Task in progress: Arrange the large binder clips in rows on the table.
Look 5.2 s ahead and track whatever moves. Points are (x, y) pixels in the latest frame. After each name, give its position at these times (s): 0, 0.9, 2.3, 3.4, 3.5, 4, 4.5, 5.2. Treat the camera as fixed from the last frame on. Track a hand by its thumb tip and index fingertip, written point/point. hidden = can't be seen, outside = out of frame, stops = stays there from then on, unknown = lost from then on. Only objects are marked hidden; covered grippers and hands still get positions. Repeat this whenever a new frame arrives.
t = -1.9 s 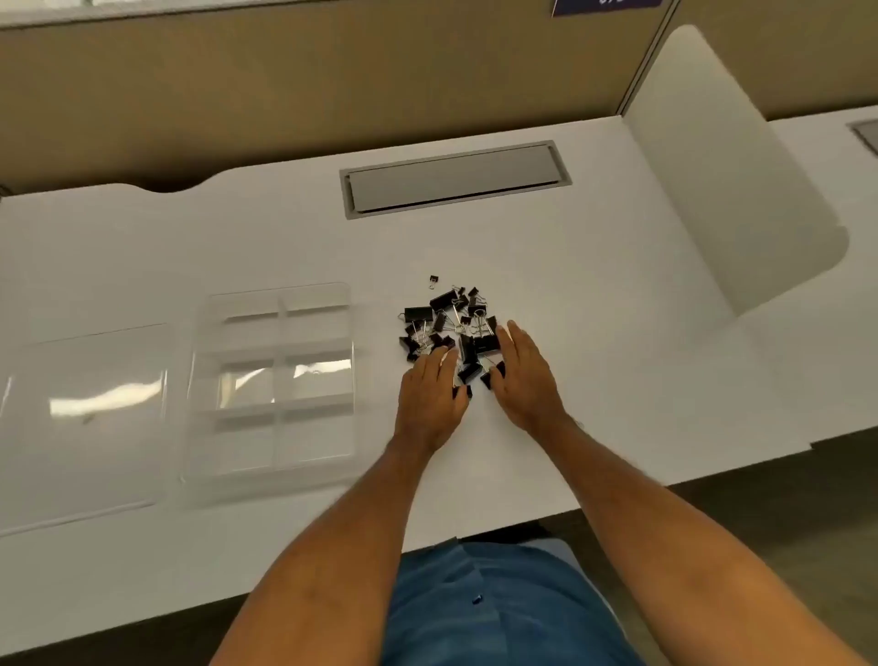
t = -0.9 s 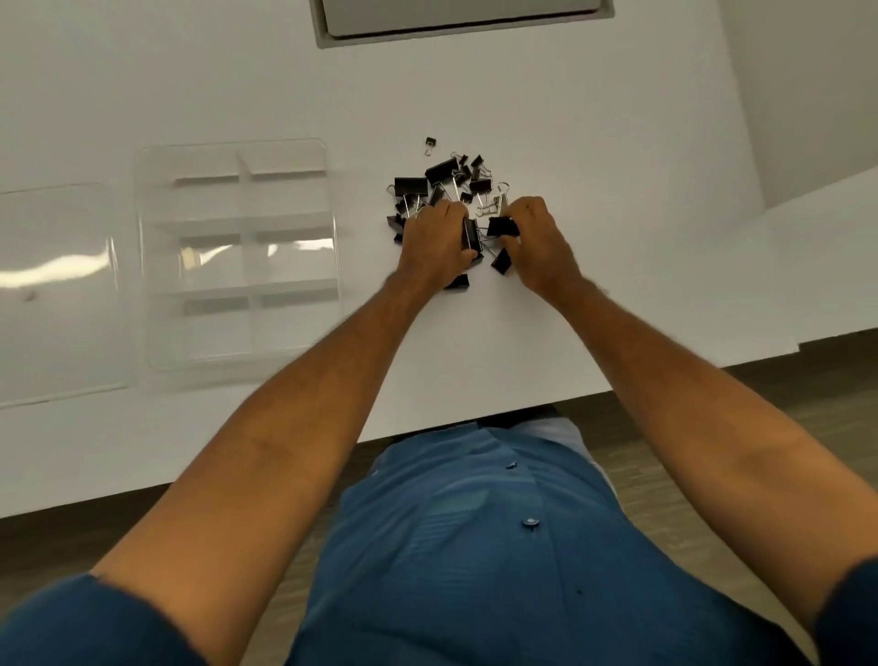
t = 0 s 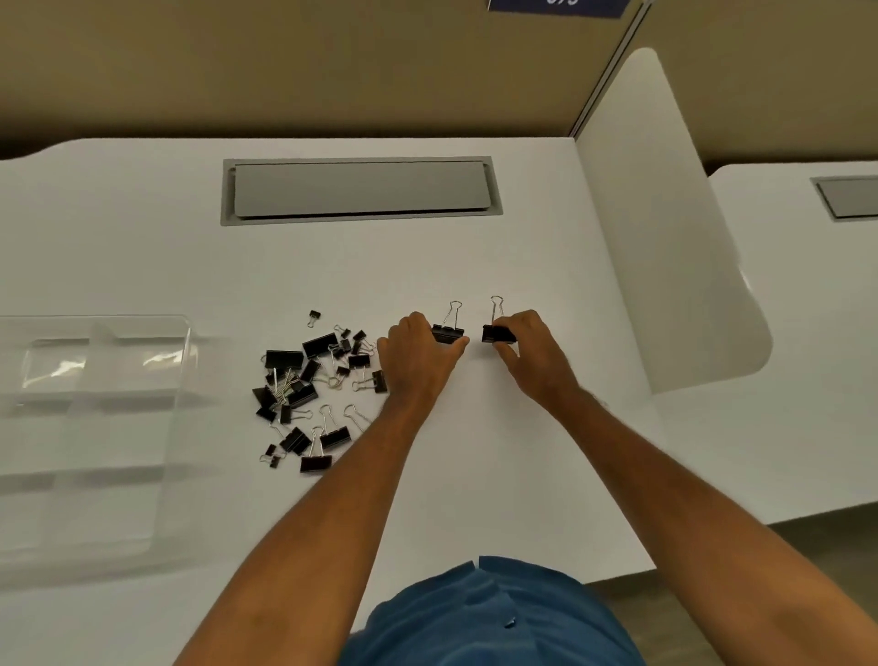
large black binder clip: (498, 334) (466, 326) stops
large black binder clip: (284, 360) (284, 360) (281, 358) (266, 356) (262, 357) (248, 366) (252, 374) (295, 390)
large black binder clip: (320, 345) (320, 345) (320, 345) (320, 345) (319, 347) (319, 341) (349, 348) (392, 357)
left hand: (466, 337)/(427, 334) (435, 336)/(436, 324) (272, 375)/(263, 349) (269, 366)/(247, 357) (265, 363)/(243, 360) (248, 369)/(244, 348) (258, 378)/(241, 367) (303, 381)/(315, 398)
right hand: (499, 344)/(495, 328) (468, 333)/(464, 319) (377, 432)/(385, 401) (331, 345)/(333, 340) (317, 343)/(320, 325) (318, 350)/(315, 328) (337, 361)/(341, 354) (386, 362)/(383, 351)

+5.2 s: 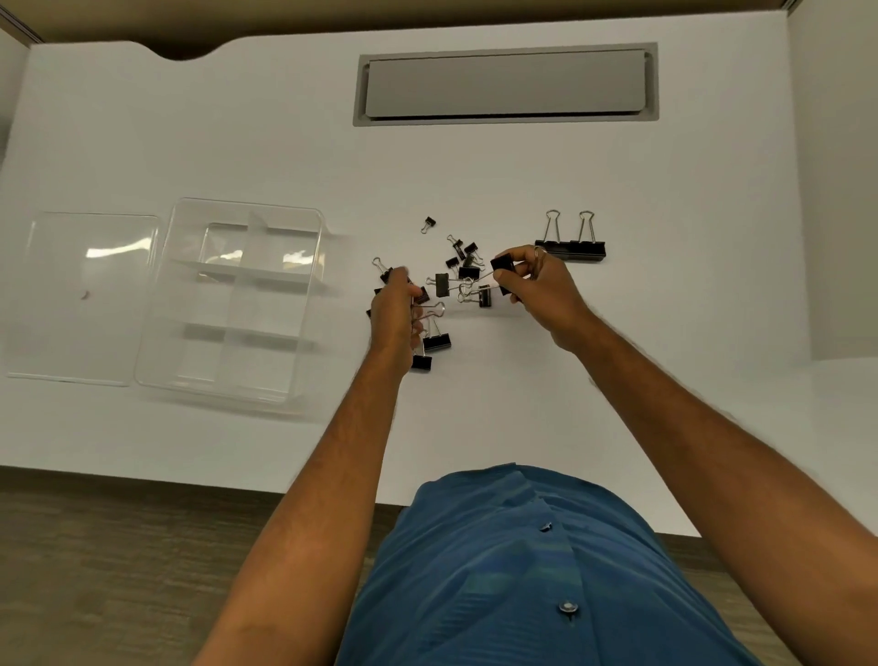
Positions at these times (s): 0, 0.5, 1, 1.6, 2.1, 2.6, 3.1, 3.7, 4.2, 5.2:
large black binder clip: (409, 288) (417, 290) (406, 291) (593, 261) (656, 255) (654, 257) (648, 257) (638, 255) (636, 254) (624, 252)
large black binder clip: (503, 271) (512, 286) (559, 297) (687, 261) (687, 254) (687, 264) (687, 264) (687, 264) (670, 259) (658, 257)
large black binder clip: hidden hidden (566, 323) (692, 293) (715, 275) (758, 264) (735, 271) (714, 269) (702, 264) (688, 259)
left hand: (417, 281)/(426, 299) (425, 281)/(427, 291) (420, 289)/(422, 289) (592, 254)/(583, 251) (646, 240)/(645, 244) (646, 247)/(644, 240) (632, 264)/(638, 248) (625, 266)/(628, 236) (617, 265)/(616, 237) (612, 261)/(609, 242)
right hand: (497, 273)/(496, 262) (508, 287)/(508, 278) (564, 291)/(565, 288) (695, 258)/(691, 263) (696, 246)/(693, 270) (740, 269)/(759, 259) (753, 275)/(746, 246) (707, 280)/(710, 257) (692, 272)/(690, 251) (683, 268)/(680, 246)

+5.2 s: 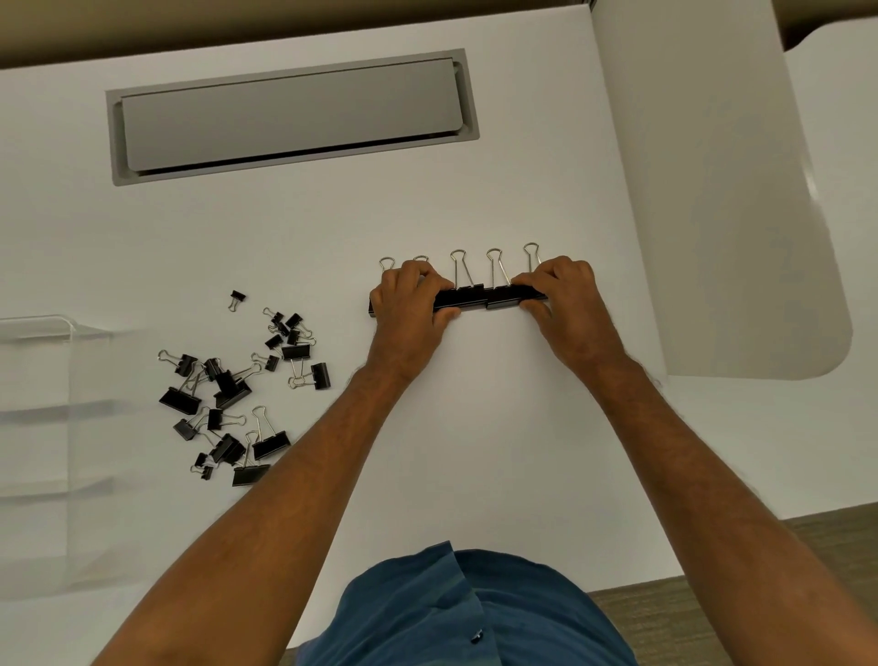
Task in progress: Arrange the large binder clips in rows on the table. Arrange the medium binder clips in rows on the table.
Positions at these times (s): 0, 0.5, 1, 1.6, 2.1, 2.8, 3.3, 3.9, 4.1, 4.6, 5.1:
medium black binder clip: (250, 475) (250, 475) (250, 475) (250, 475) (249, 479) (246, 478) (339, 432) (392, 376) (398, 377) (400, 376) (393, 380)
medium black binder clip: (270, 445) (270, 445) (270, 445) (270, 445) (270, 445) (282, 444) (405, 409) (430, 370) (432, 372) (434, 370) (428, 376)
left hand: (454, 310)/(447, 289) (453, 310)/(448, 289) (452, 316)/(444, 285) (328, 419)/(325, 392) (242, 494)/(237, 464) (247, 490)/(239, 466) (334, 446)/(333, 422) (387, 388)/(385, 366) (396, 388)/(393, 365) (397, 389)/(394, 364) (338, 424)/(346, 405)
right hand: (530, 303)/(522, 280) (528, 302)/(521, 279) (524, 309)/(526, 273) (422, 383)/(420, 353) (293, 474)/(276, 436) (287, 455)/(283, 436) (414, 420)/(405, 404) (438, 380)/(434, 364) (438, 382)/(434, 366) (435, 383)/(432, 363) (406, 403)/(406, 376)

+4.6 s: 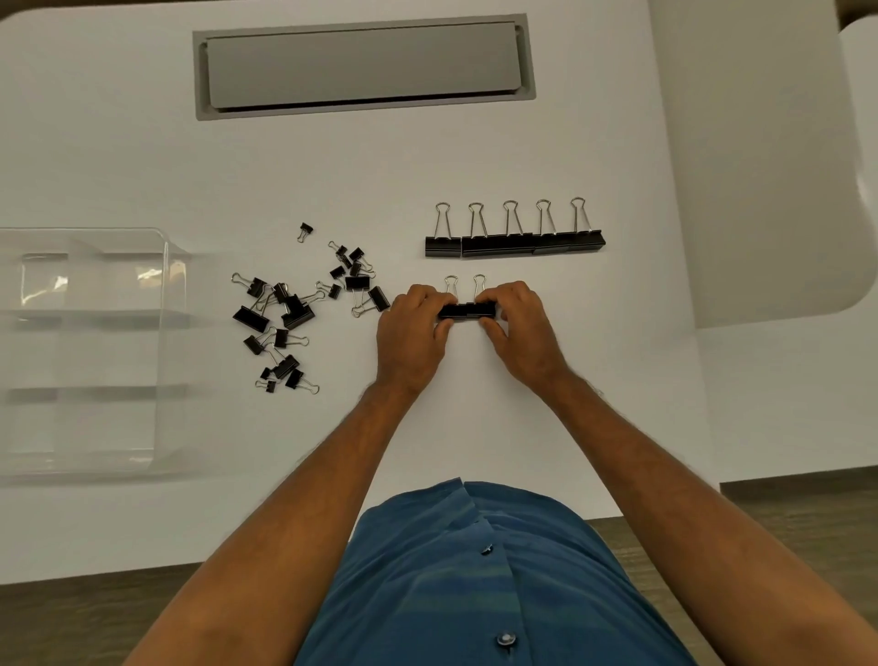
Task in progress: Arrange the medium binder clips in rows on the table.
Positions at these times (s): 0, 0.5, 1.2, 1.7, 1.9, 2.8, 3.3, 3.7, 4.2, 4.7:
medium black binder clip: (251, 319) (251, 319) (250, 317) (263, 318) (258, 316) (296, 327) (424, 326) (518, 308) stops
medium black binder clip: (298, 316) (298, 316) (290, 315) (292, 305) (306, 315) (373, 351) (501, 328) (574, 311) (560, 312) (547, 312)
smaller black binder clip: hidden hidden hidden (267, 294) (267, 294) (352, 332) (362, 329) (369, 327) stops
left hand: (448, 322)/(447, 299) (398, 344)/(406, 329) (260, 324)/(243, 300) (261, 326)/(247, 308) (259, 324)/(244, 308) (292, 333)/(283, 313) (420, 338)/(413, 319) (513, 317)/(517, 302) (515, 315)/(513, 296) (496, 319)/(488, 293)
right hand: (482, 320)/(481, 302) (459, 331)/(462, 306) (320, 341)/(293, 313) (319, 328)/(288, 299) (316, 323)/(302, 310) (375, 340)/(374, 342) (504, 331)/(506, 325) (564, 311)/(573, 305) (551, 322)/(555, 307) (538, 324)/(543, 305)

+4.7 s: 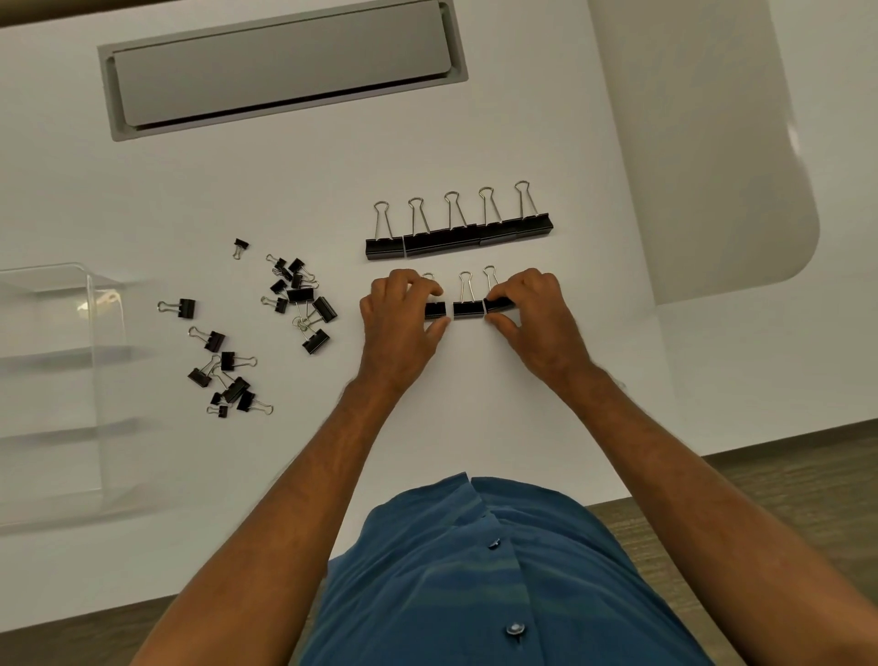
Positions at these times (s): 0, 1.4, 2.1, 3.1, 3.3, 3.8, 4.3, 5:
medium black binder clip: (434, 310) (455, 311) stops
smaller black binder clip: (316, 341) (316, 341) (316, 341) (310, 345) (312, 343) (314, 375) (312, 408) (359, 401)
smaller black binder clip: (325, 309) (325, 309) (325, 309) (325, 309) (325, 310) (339, 318) (337, 333) (422, 374)
smaller black binder clip: (300, 295) (300, 295) (300, 295) (300, 295) (300, 295) (300, 295) (307, 325) (310, 336)
left hand: (445, 318)/(434, 292) (442, 322)/(440, 304) (441, 329)/(433, 298) (306, 370)/(302, 345) (311, 355)/(305, 329) (308, 381)/(311, 368) (308, 417)/(311, 398) (358, 409)/(362, 389)
right hand: (491, 318)/(495, 298) (501, 313)/(500, 297) (496, 314)/(500, 290) (353, 352)/(340, 325) (335, 337)/(312, 306) (335, 338)/(316, 312) (325, 359)/(313, 320) (406, 386)/(420, 370)

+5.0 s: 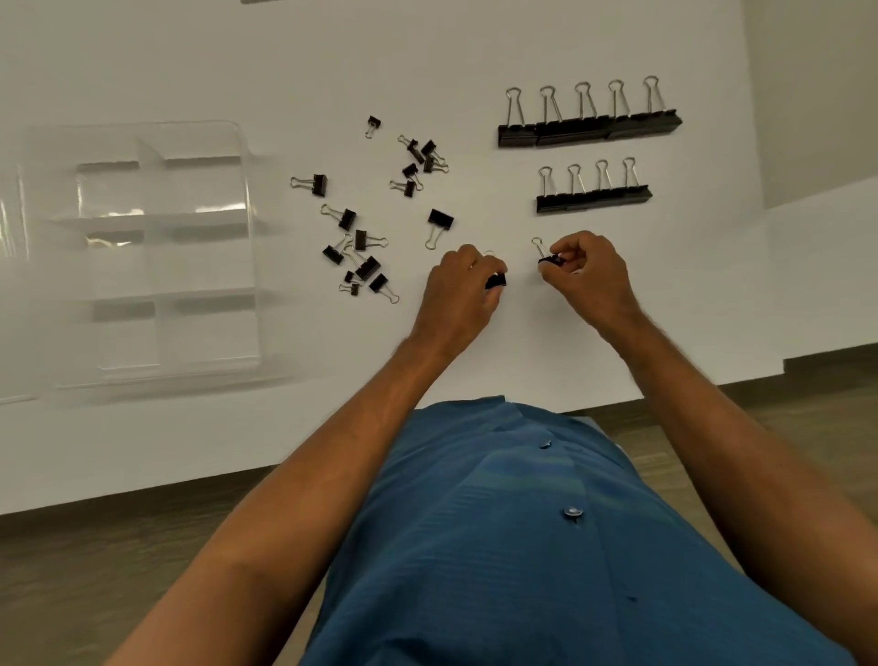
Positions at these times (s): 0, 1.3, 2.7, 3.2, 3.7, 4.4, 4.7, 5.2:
smaller black binder clip: (495, 280) (561, 258) hidden (561, 258) (561, 258) (561, 258) hidden hidden
smaller black binder clip: (551, 260) (582, 255) (585, 253) (585, 253) (585, 253) (585, 253) hidden hidden
smaller black binder clip: (440, 220) (440, 220) (440, 220) (445, 215) (465, 243) (637, 245) stops
smaller black binder clip: (368, 268) (368, 268) hidden (369, 266) (373, 261) (561, 244) (601, 242) (612, 250)
left hand: (495, 286)/(497, 269) (570, 259)/(565, 247) (408, 258)/(410, 242) (370, 271)/(367, 250) (374, 269)/(373, 247) (566, 252)/(572, 228) (609, 247)/(616, 227) (618, 250)/(622, 235)
right hand: (543, 266)/(555, 253) (579, 265)/(585, 248) (493, 241)/(486, 212) (474, 244)/(442, 213) (463, 257)/(459, 236) (639, 262)/(640, 233) (640, 256)/(645, 234) (636, 259)/(646, 238)

